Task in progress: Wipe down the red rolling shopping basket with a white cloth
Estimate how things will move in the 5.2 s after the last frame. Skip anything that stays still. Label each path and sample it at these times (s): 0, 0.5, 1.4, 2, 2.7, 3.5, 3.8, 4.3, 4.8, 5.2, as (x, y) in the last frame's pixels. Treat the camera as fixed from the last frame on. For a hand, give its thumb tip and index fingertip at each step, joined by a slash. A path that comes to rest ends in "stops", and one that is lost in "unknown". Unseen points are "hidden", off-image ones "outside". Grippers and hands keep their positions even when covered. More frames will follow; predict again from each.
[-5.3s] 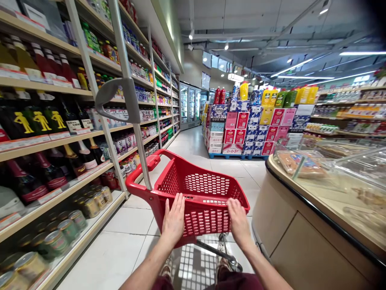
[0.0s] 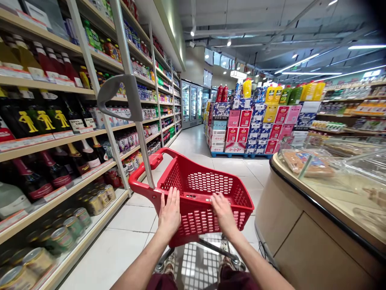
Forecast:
red rolling shopping basket: (198, 197) (198, 196) (199, 197) (200, 198) (199, 201) (196, 206) (196, 206) (197, 205) (197, 199) (198, 197)
white cloth: (213, 199) (244, 211) (245, 227) (229, 221) (208, 213) (181, 217) (168, 206) (160, 197) (202, 205) (227, 206)
left hand: (177, 211)/(179, 192) (184, 215)/(187, 196) (201, 231)/(206, 212) (201, 233)/(206, 213) (186, 232)/(192, 213) (160, 232)/(163, 210) (149, 232)/(153, 211) (145, 222)/(145, 202) (172, 213)/(176, 193) (181, 214)/(183, 195)
right hand: (217, 208)/(208, 197) (244, 212)/(238, 199) (248, 235)/(242, 221) (229, 230)/(221, 219) (206, 226)/(197, 217) (176, 226)/(168, 219) (164, 222)/(156, 216) (156, 210)/(149, 200) (206, 208)/(202, 197) (236, 211)/(230, 199)

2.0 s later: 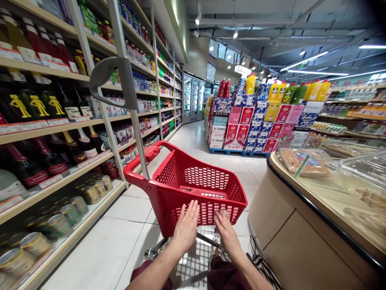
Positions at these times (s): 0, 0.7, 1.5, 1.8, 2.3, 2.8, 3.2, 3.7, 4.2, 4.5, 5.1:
red rolling shopping basket: (194, 190) (193, 193) (190, 197) (189, 198) (190, 197) (191, 191) (193, 189) (191, 191) (192, 191) (194, 193) (190, 196)
white cloth: (221, 213) (201, 205) (175, 208) (161, 197) (154, 188) (195, 197) (220, 199) (236, 201) (235, 201) (236, 202) (179, 197)
left hand: (193, 224)/(199, 205) (179, 222)/(185, 204) (153, 221)/(157, 201) (142, 220)/(146, 200) (138, 211)/(139, 191) (166, 203)/(170, 185) (174, 205)/(177, 187) (173, 206)/(177, 188) (177, 206)/(178, 188) (178, 208)/(181, 190) (152, 202)/(154, 187)
right hand: (221, 221)/(213, 211) (198, 217)/(190, 208) (168, 216)/(161, 209) (157, 212)/(149, 205) (149, 200)/(142, 190) (200, 200)/(197, 190) (229, 204)/(224, 193) (232, 206)/(228, 194) (241, 209)/(237, 196) (234, 208)/(228, 194) (186, 201)/(177, 189)

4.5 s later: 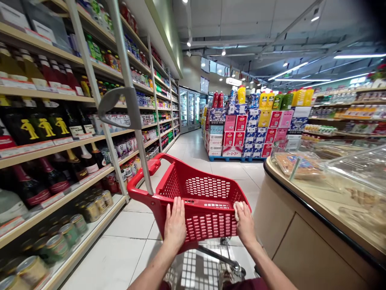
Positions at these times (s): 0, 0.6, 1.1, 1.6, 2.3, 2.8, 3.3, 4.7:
red rolling shopping basket: (196, 203) (192, 206) (192, 206) (192, 201) (201, 214) (196, 226) (198, 251) (201, 243)
white cloth: (237, 210) (181, 208) (179, 184) (211, 208) (223, 199) (251, 205) (219, 220) (174, 221)
left hand: (181, 219)/(183, 201) (156, 215)/(157, 200) (172, 224)/(175, 204) (183, 202)/(179, 190) (202, 215)/(197, 195) (201, 235)/(200, 207) (201, 249)/(197, 215) (178, 224)/(184, 211)
right hand: (236, 217)/(229, 203) (188, 211)/(180, 200) (181, 196)/(169, 192) (206, 219)/(204, 206) (234, 208)/(222, 195) (241, 216)/(227, 200) (228, 229)/(222, 206) (232, 232)/(230, 210)

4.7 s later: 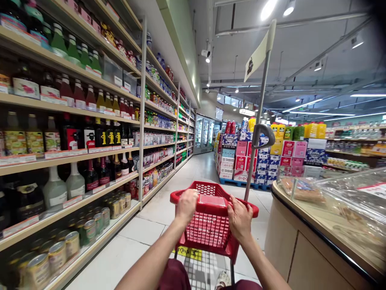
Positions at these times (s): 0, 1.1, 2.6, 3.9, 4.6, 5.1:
white cloth: (194, 194) (182, 189) (245, 198) (244, 198) (248, 197) (231, 201)
left hand: (197, 195)/(200, 191) (188, 193)/(191, 188) (207, 207)/(205, 193) stops
right hand: (230, 206)/(230, 197) (228, 206)/(229, 196) (242, 199)/(238, 196) (242, 206)/(237, 197) (241, 207)/(237, 197) (239, 211)/(232, 200)

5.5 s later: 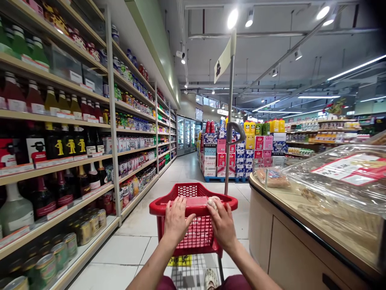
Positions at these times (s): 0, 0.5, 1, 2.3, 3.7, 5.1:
red rolling shopping basket: (192, 214) (193, 215) (189, 215) (187, 219) (189, 221) (190, 226)
white cloth: (213, 202) (221, 198) (193, 203) (233, 200) (235, 204) (204, 225)
left hand: (192, 213)/(188, 199) (194, 214)/(190, 200) (184, 216)/(180, 208) (197, 224)/(195, 213) (213, 231)/(215, 224) (175, 259)/(181, 238)
right hand: (220, 212)/(213, 201) (221, 209)/(216, 199) (200, 211)/(193, 204) (230, 207)/(223, 200) (238, 216)/(231, 204) (208, 242)/(198, 233)

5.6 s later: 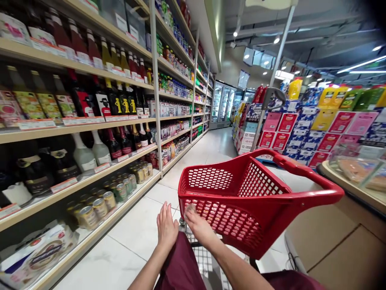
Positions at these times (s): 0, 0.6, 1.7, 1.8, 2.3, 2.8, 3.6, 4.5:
red rolling shopping basket: (238, 200) (239, 197) (236, 196) (235, 195) (234, 194) (235, 195) (232, 194) (232, 195)
white cloth: (190, 211) (211, 192) (264, 192) (269, 199) (279, 219) (323, 195) (329, 182) (288, 184)
left hand: (172, 219)/(171, 204) (191, 219)/(193, 202) (228, 220)/(237, 203) (234, 222)/(243, 204) (247, 222)/(259, 205) (253, 213)/(263, 198) (242, 215)/(249, 196) (234, 216)/(240, 195)
right hand: (187, 219)/(179, 214) (212, 215)/(204, 205) (266, 217)/(259, 204) (272, 220)/(263, 206) (289, 226)/(279, 213) (328, 217)/(320, 200) (336, 201)/(319, 184) (296, 195)/(281, 186)

